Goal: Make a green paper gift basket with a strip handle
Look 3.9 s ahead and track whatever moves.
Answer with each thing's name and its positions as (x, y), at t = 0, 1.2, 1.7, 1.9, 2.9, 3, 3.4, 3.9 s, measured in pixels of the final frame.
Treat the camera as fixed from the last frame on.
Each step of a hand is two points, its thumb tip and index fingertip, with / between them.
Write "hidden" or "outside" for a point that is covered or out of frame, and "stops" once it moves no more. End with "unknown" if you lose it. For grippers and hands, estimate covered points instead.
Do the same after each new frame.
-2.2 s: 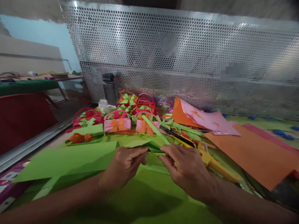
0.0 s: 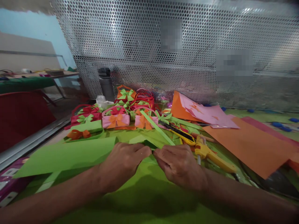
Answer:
folded green paper basket body: (149, 146) (148, 146) (148, 141) (145, 141) (142, 138) (141, 137) (141, 139) (144, 141)
left hand: (142, 153)/(146, 157) (146, 151)/(151, 147) (147, 152)/(148, 144) (149, 154)/(150, 153) (148, 151)/(143, 155) (149, 151)/(140, 157) (151, 154)/(142, 162) (153, 156)/(147, 166)
right hand: (159, 155)/(159, 162) (160, 153)/(162, 161) (162, 152)/(161, 159) (160, 155)/(161, 163) (159, 146)/(154, 144) (159, 148)/(153, 144) (155, 152)/(152, 147) (155, 151)/(153, 150)

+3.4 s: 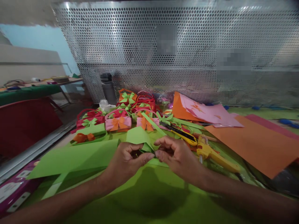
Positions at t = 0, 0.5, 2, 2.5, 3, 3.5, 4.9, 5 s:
folded green paper basket body: (143, 141) (145, 142) (149, 145) (154, 137) (156, 143) (154, 148) (152, 152) (151, 154)
left hand: (152, 154)/(144, 163) (154, 157)/(148, 166) (153, 162)/(150, 166) (150, 164)/(156, 156) (136, 142)/(146, 134) (147, 154)/(153, 143) (139, 153)/(137, 160) (143, 156)/(145, 162)
right hand: (156, 153)/(153, 148) (156, 152)/(154, 151) (162, 148)/(153, 140) (167, 138)/(158, 135) (169, 138)/(160, 134) (164, 143)/(158, 139) (159, 148)/(167, 156) (160, 151)/(161, 156)

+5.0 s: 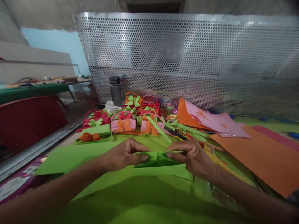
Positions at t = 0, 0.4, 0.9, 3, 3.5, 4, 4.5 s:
folded green paper basket body: (158, 159) (158, 167) (159, 171) (152, 157) (157, 159) (159, 157) (158, 157)
left hand: (150, 161)/(151, 167) (155, 165)/(157, 165) (159, 164)/(157, 168) (155, 152)/(148, 147) unknown
right hand: (167, 157)/(167, 162) (165, 169)/(161, 167) (163, 168)/(164, 171) (160, 164)/(162, 161) (164, 157)/(174, 165) (167, 153)/(177, 162) (166, 155)/(172, 162)

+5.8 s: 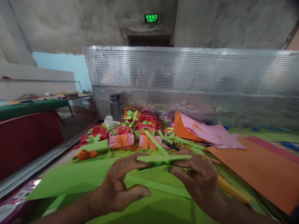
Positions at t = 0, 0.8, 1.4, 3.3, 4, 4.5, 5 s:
folded green paper basket body: (164, 161) (160, 167) (161, 168) (158, 174) (159, 173) stops
left hand: (147, 186)/(148, 166) (144, 170)/(150, 172) (138, 174)/(154, 173) unknown
right hand: (169, 165)/(175, 172) (168, 170)/(168, 176) (168, 171)/(165, 172) (159, 181)/(157, 185) (160, 182)/(156, 182) (164, 181)/(160, 184) (164, 181)/(163, 188)

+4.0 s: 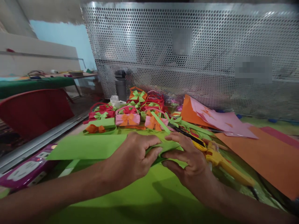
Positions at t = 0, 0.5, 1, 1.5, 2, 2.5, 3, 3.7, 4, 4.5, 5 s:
folded green paper basket body: (165, 150) (167, 150) (168, 151) (169, 150) (167, 150) (162, 145) (165, 149) (163, 147) (161, 150) (160, 157) (154, 145)
left hand: (158, 147)/(155, 158) (160, 151)/(159, 161) (161, 153)/(160, 162) (161, 152)/(159, 160) (159, 155)/(164, 153) (155, 147)/(158, 142) (163, 153)/(169, 137) (163, 154)/(164, 143) (166, 155)/(166, 149) (163, 158)/(170, 153) (150, 147)/(159, 136)
right hand: (165, 158)/(162, 158) (169, 157)/(165, 160) (169, 157)/(168, 163) (167, 155)/(176, 160) (167, 153)/(178, 161) (172, 149)/(172, 136) (169, 152)/(173, 157) (173, 148)/(175, 152) (169, 154)/(170, 154) (167, 154)/(172, 150) (187, 160)/(183, 160)

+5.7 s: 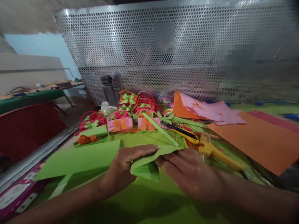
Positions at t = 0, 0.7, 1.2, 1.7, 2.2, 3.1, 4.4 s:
left hand: (151, 166)/(160, 150) (152, 165)/(163, 152) (152, 165)/(162, 153) (152, 165)/(161, 154) (153, 167)/(163, 152) (151, 162)/(157, 153) (153, 161)/(161, 162)
right hand: (165, 169)/(154, 161) (164, 169)/(155, 163) (166, 171)/(156, 164) (164, 173)/(155, 166) (166, 173)/(156, 164) (164, 157)/(158, 165) (157, 161)/(157, 163)

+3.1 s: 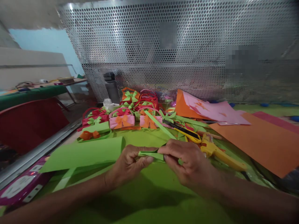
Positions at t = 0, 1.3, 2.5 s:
left hand: (153, 159)/(159, 151) (155, 158)/(163, 160) (154, 162)/(165, 146)
right hand: (166, 155)/(160, 162) (160, 158)/(159, 160) (158, 160)/(155, 161)

